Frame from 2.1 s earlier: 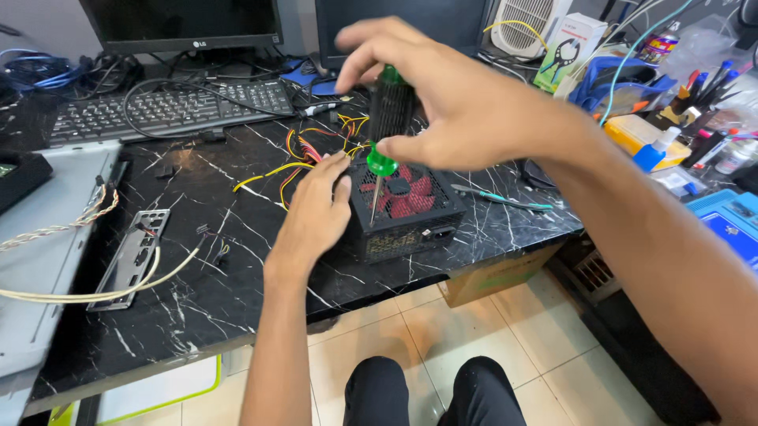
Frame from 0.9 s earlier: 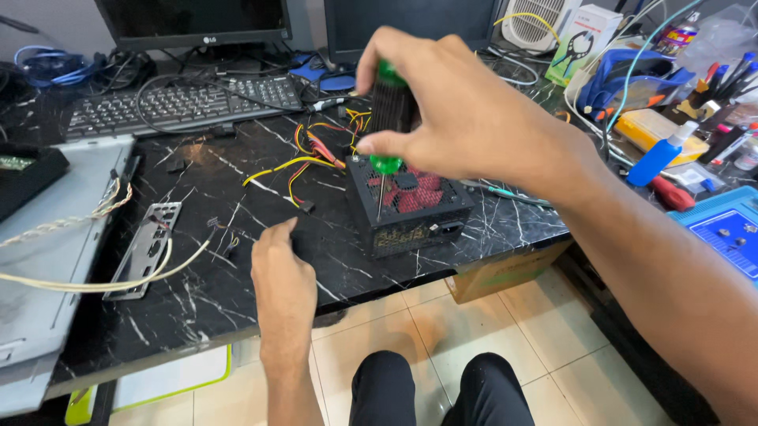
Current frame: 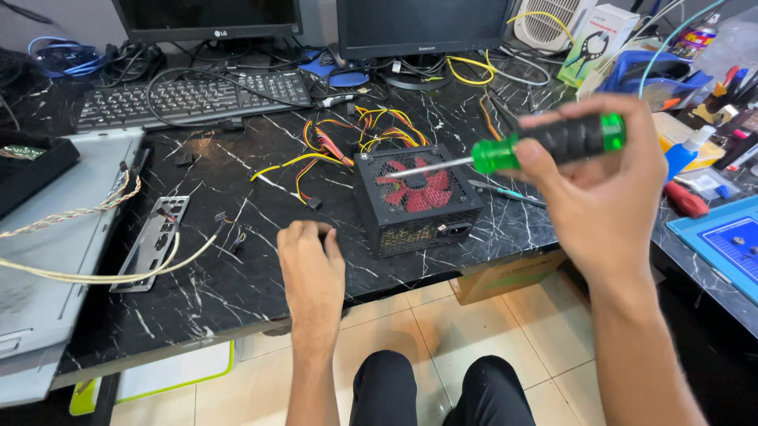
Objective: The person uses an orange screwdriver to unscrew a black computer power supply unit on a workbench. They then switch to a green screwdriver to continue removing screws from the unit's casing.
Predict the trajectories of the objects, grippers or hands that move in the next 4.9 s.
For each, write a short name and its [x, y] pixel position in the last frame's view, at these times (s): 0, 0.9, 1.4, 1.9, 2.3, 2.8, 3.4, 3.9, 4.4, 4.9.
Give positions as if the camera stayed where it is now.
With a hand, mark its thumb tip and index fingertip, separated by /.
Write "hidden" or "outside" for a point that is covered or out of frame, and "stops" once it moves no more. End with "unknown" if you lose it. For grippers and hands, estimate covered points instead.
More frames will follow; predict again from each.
green and black screwdriver: [512, 153] [543, 234] [532, 244] [531, 241] [532, 242] [541, 248] [543, 252] [547, 260] [551, 265] [583, 241]
small screw: hidden [374, 236] [376, 248] [386, 249] [398, 255] [416, 255] [428, 255] [437, 271] [444, 278] hidden
left hand: [329, 235]/[330, 233] [380, 246]/[350, 242] [379, 252]/[348, 247] [387, 256]/[363, 252] [397, 265]/[375, 259] [407, 263]/[401, 256] [423, 267]/[411, 249] [437, 276]/[440, 267] [447, 283]/[452, 272] [483, 235]/[374, 210]
right hand: [516, 142]/[565, 112] [584, 251]/[636, 215] [567, 259]/[618, 226] [565, 258]/[607, 223] [570, 256]/[591, 226] [584, 262]/[600, 234] [585, 266]/[597, 242] [587, 267]/[593, 245] [594, 271]/[596, 247] [625, 254]/[633, 237]

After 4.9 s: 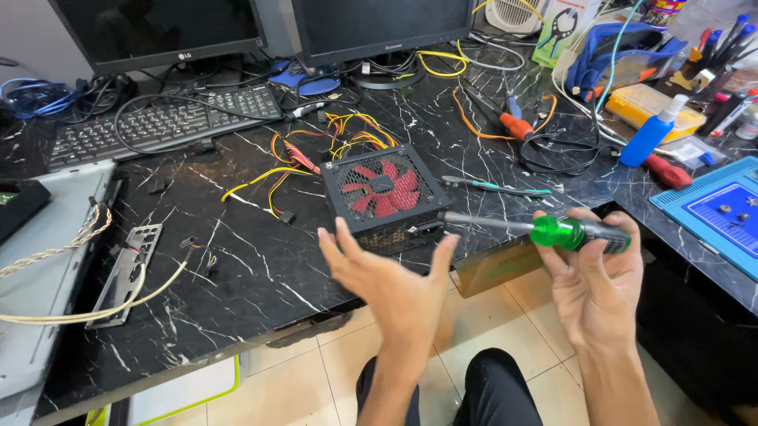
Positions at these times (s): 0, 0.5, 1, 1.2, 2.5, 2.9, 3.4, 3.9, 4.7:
green and black screwdriver: [557, 232] [592, 228] [561, 186] [548, 157] [473, 136] [433, 137] [426, 136] [459, 114] [468, 131]
black power supply with red fan: [385, 198] [375, 193] [367, 213] [367, 213] [361, 206] stops
left hand: [452, 237]/[337, 223] [434, 230]/[321, 198] [338, 271]/[275, 179] [385, 260]/[337, 178] [414, 239]/[412, 222] [413, 242]/[411, 223] [412, 240]/[411, 224] [390, 209]/[407, 194] [414, 243]/[419, 221]
right hand: [598, 241]/[607, 222] [633, 242]/[650, 225] [605, 175]/[630, 148] [582, 137]/[610, 102] [474, 123]/[486, 54] [426, 131]/[414, 76] [420, 128]/[411, 79] [466, 102]/[478, 49] [475, 131]/[482, 67]

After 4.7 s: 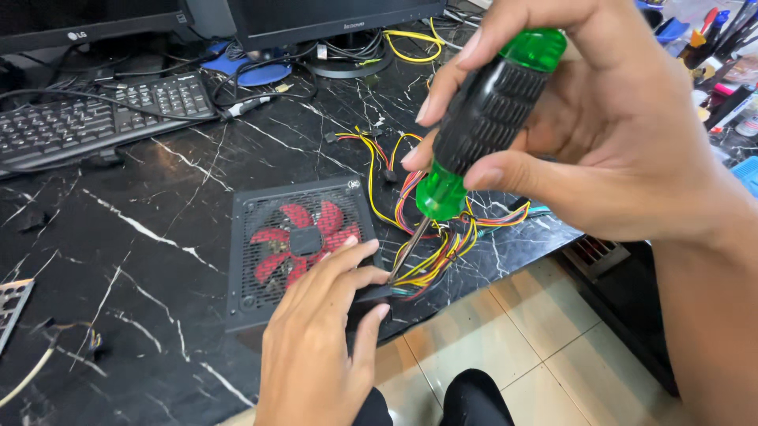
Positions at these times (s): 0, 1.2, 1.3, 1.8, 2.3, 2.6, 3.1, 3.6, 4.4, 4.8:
green and black screwdriver: [451, 175] [481, 124] [480, 127] [481, 99] [423, 82] [400, 61] [338, 94] [253, 172] [126, 214] [169, 204]
small screw: [390, 282] [368, 216] [369, 219] [358, 192] [349, 171] [314, 177] [262, 237] [200, 307] [92, 345] [145, 348]
left hand: [377, 306]/[382, 277] [331, 245]/[362, 211] [332, 240]/[362, 210] [366, 273]/[351, 179] [351, 287]/[352, 186] [249, 162]/[307, 176] [61, 206]/[247, 243] [83, 368]/[241, 311] [158, 366]/[225, 311] [258, 336]/[248, 289]
right hand: [463, 175]/[476, 64] [521, 96]/[501, 67] [522, 101]/[503, 74] [519, 75]/[487, 63] [442, 51]/[433, 28] [420, 19]/[397, 13] [345, 38]/[331, 57] [251, 119]/[244, 58] [142, 208]/[88, 81] [113, 198]/[109, 90]

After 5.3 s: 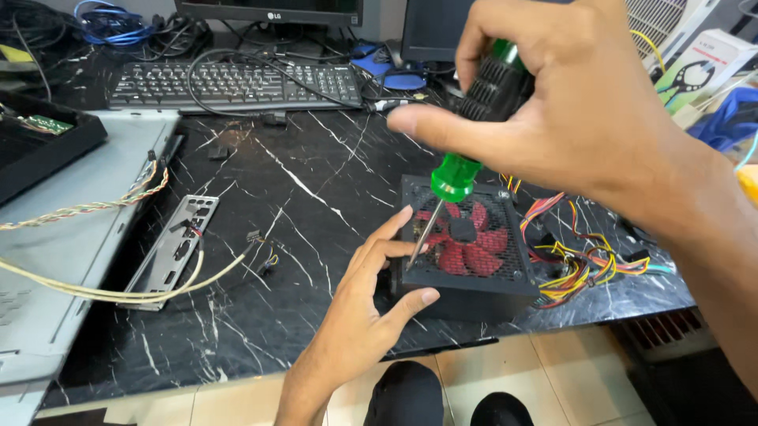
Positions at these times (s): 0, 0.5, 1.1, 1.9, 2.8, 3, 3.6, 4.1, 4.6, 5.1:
green and black screwdriver: [462, 162] [469, 165] [477, 159] [460, 165] [461, 179] [446, 186] [477, 173] [482, 187] [472, 164] [499, 171]
black power supply with red fan: [464, 247] [467, 248] [463, 247] [465, 246] [467, 250] [467, 258] [469, 251] [469, 256] [465, 270] [468, 264]
right hand: [395, 115]/[487, 88] [413, 121]/[489, 93] [446, 165]/[461, 99] [402, 116]/[472, 89] [420, 182]/[440, 127] [378, 125]/[459, 85] [452, 191]/[422, 112] [396, 145]/[509, 99] [401, 167]/[471, 113] [488, 186]/[469, 114]

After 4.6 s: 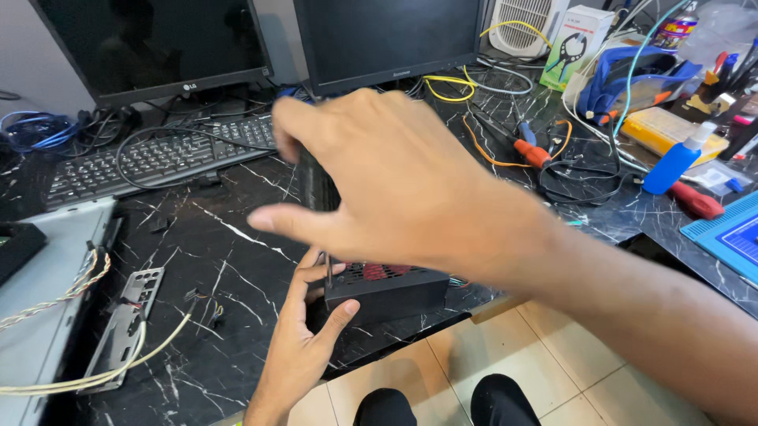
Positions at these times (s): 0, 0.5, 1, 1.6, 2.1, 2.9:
green and black screwdriver: [320, 201] [323, 207] [319, 215] [306, 224] [319, 207] [304, 294]
black power supply with red fan: [385, 279] [385, 273] [383, 276] [386, 287] [385, 271] [379, 253]
left hand: [354, 300]/[341, 267] [353, 300]/[344, 268] [354, 303]/[344, 271] [356, 302]/[347, 274] [356, 299]/[349, 268] [285, 309]/[334, 273]
right hand: [257, 220]/[306, 161] [324, 219]/[275, 174] [246, 223]/[310, 156] [260, 247]/[263, 205] [283, 211]/[301, 157] [351, 331]/[334, 285]

